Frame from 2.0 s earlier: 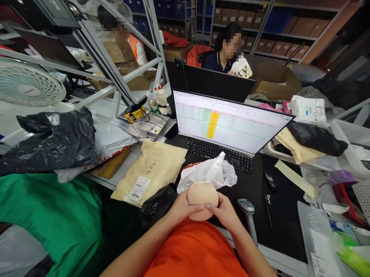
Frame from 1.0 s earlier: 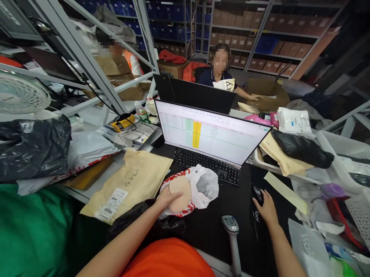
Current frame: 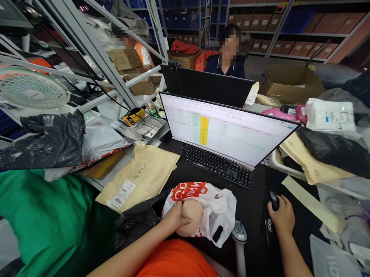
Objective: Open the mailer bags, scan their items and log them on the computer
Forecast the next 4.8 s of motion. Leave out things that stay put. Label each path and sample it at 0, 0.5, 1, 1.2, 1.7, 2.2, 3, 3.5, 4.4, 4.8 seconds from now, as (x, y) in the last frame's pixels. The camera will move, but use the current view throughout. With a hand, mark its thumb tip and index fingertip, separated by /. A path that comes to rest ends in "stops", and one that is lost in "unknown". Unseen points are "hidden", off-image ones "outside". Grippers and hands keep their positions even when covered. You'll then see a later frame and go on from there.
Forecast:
left hand: (189, 224)/(187, 205) (192, 168)/(193, 164) (194, 165)/(193, 156) stops

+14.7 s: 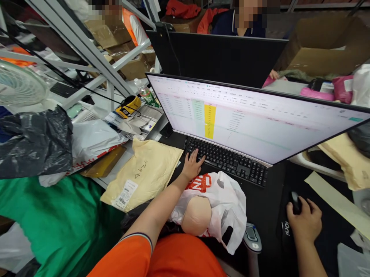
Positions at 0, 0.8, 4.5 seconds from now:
black computer mouse: (295, 202) (298, 204) outside
left hand: (199, 166)/(204, 156) (194, 164)/(195, 154) outside/(210, 276)

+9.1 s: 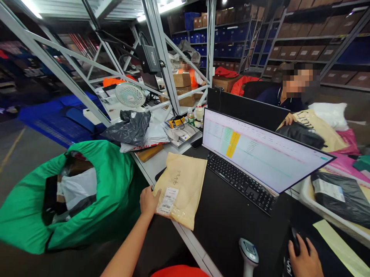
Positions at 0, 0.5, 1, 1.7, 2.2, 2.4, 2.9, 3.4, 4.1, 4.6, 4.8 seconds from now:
yellow padded mailer with label: (181, 187) (183, 189) (186, 202) (188, 201) (186, 204) (186, 212) (190, 208) (194, 211) stops
black computer mouse: (295, 242) (302, 245) (301, 246) (301, 246) (301, 246) (301, 246) (301, 246) (299, 241) (298, 241) (303, 244) (303, 244)
gray barcode scanner: (249, 257) (249, 257) (249, 257) (212, 245) (224, 243) (247, 259) (247, 262) stops
left hand: (159, 190)/(156, 189) (165, 200)/(166, 203) (167, 216)/(168, 217) (177, 228)/(177, 228) (182, 233)/(182, 229) (190, 239)/(192, 231) (176, 204)/(169, 191) (167, 202)/(159, 195) (162, 201)/(161, 200) (156, 202)/(159, 206) (157, 196)/(161, 200)
right hand: (291, 243)/(296, 234) (292, 244)/(308, 237) (263, 273)/(263, 266) (202, 255)/(207, 253) (220, 255)/(222, 247) (242, 260)/(245, 256) (308, 258)/(326, 256) (294, 242)/(301, 234) (295, 243)/(300, 236) (304, 274)/(313, 265) outside

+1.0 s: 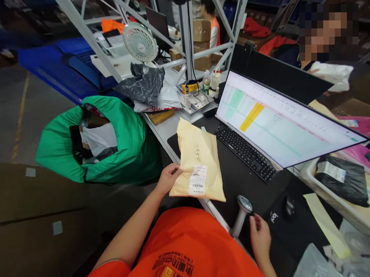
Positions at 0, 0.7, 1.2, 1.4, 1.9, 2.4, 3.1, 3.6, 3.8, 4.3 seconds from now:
yellow padded mailer with label: (198, 162) (197, 163) (196, 165) (196, 171) (198, 170) (200, 172) (200, 173) (201, 172) stops
gray barcode scanner: (242, 212) (217, 195) (226, 196) (241, 209) stops
slim black utility knife: hidden hidden hidden (262, 231) (262, 231) (262, 231) (262, 231) (262, 231) (262, 231) (263, 221)
left hand: (182, 170)/(182, 172) (187, 181)/(187, 182) (192, 185)/(191, 183) (198, 189)/(200, 185) (185, 164)/(179, 154) (178, 162)/(170, 156) (174, 161)/(172, 160) (169, 160)/(172, 164) (171, 155)/(174, 159) (174, 161)/(176, 164)
right hand: (253, 218)/(254, 214) (210, 200)/(213, 200) (222, 203)/(224, 198) (237, 209)/(239, 207) (291, 215)/(305, 216) (282, 204)/(289, 200) (283, 205)/(288, 201) (285, 223)/(294, 219) (266, 225)/(270, 226) (261, 228)/(263, 228)

